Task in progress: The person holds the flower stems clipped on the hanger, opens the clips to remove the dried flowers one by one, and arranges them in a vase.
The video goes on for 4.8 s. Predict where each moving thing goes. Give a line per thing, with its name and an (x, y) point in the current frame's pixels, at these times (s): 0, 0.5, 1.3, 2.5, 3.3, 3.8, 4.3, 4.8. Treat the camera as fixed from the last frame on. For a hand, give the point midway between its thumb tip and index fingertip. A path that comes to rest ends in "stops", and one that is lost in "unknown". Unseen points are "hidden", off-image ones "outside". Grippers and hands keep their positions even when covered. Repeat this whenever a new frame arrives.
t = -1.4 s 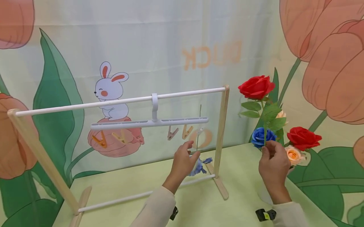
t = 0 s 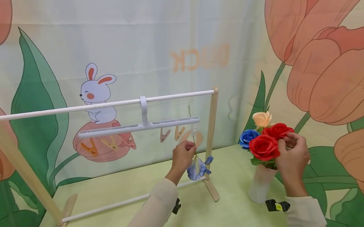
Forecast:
red rose with leafy stem: (264, 150) (269, 155) stops
blue iris with thin stem: (197, 161) (196, 163) (194, 169) (187, 181) (160, 176) (156, 175) (156, 175) (193, 146)
white clip: (194, 131) (194, 131) (198, 136) (197, 137) (192, 114) stops
left hand: (195, 144) (194, 146) (195, 149) (192, 158) (180, 161) (180, 165) (183, 164) (206, 166)
right hand: (278, 134) (266, 134) (199, 131) (196, 129) (193, 147) (189, 165) (191, 166) (212, 157)

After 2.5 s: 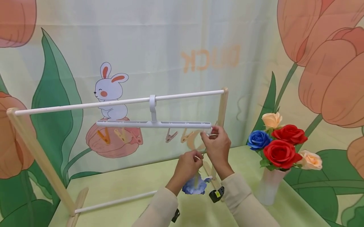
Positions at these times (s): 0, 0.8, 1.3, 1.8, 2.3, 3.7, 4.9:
blue iris with thin stem: (197, 178) (170, 172) (165, 171) (166, 170) (202, 145) (293, 117) (274, 148)
white clip: (209, 134) (207, 111) stops
left hand: (200, 157) (188, 159) (188, 163) (191, 163) (214, 165) (266, 165) (265, 165)
right hand: (204, 128) (201, 146) (197, 163) (199, 164) (220, 156) (277, 138) (270, 154)

